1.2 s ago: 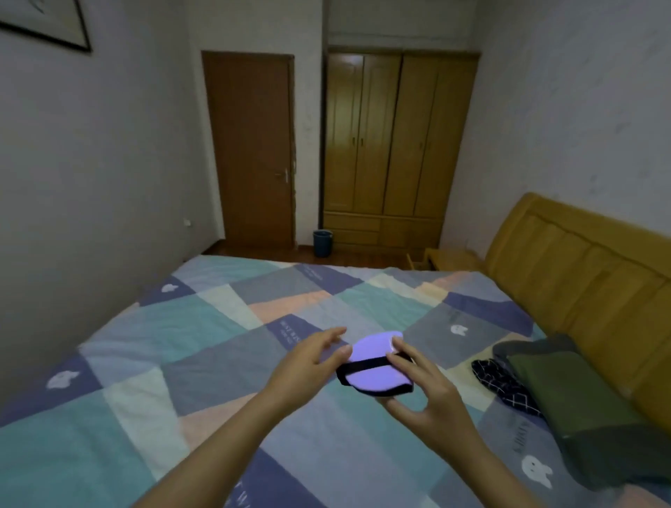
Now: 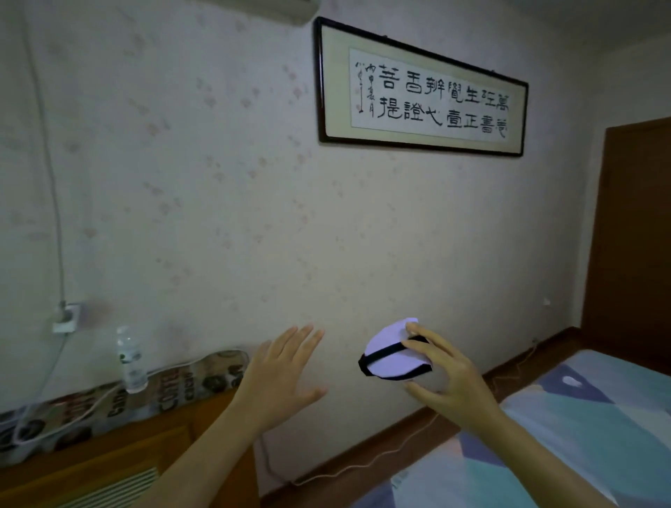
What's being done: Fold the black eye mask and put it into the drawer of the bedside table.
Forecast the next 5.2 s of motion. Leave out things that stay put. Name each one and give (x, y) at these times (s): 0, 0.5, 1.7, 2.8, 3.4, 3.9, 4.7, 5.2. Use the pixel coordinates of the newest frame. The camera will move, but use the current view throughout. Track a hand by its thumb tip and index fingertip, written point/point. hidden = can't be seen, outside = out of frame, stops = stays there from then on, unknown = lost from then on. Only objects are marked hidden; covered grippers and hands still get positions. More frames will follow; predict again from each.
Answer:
purple eye mask with black strap: (395, 351) (317, 275) (430, 244) (554, 231) (626, 228) outside outside outside
left hand: (328, 384)/(318, 324) (281, 293)/(279, 260) (415, 258)/(421, 243) (538, 239)/(546, 228) (609, 234)/(619, 224) outside outside outside
right hand: (403, 381)/(403, 335) (320, 289)/(322, 271) (427, 249)/(433, 240) (549, 233)/(555, 227) (618, 230)/(627, 224) outside outside outside

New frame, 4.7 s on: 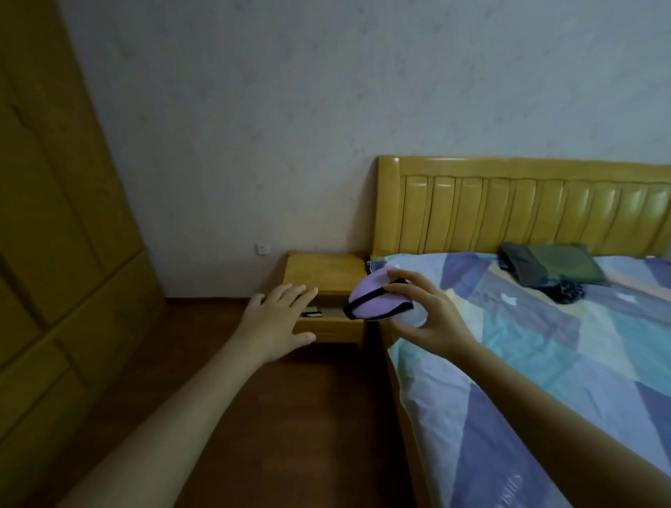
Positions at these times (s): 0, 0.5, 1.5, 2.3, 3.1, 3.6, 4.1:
purple eye mask with black strap: (377, 294) (338, 259) (329, 302) (327, 300) hidden hidden hidden
wooden bedside table drawer: (328, 324) (328, 324) (328, 324) (328, 324) (325, 308) (324, 298) (324, 295)
left hand: (317, 329)/(315, 281) (313, 275)/(311, 252) (315, 303)/(313, 291) (318, 309)/(315, 296) (316, 306)/(314, 286) (314, 296)/(316, 287) (314, 296)/(316, 287)
right hand: (386, 319)/(385, 286) (344, 269)/(342, 256) (330, 307)/(333, 303) (331, 309)/(331, 306) (328, 307)/(332, 289) (332, 293)/(334, 291) (333, 290)/(334, 289)

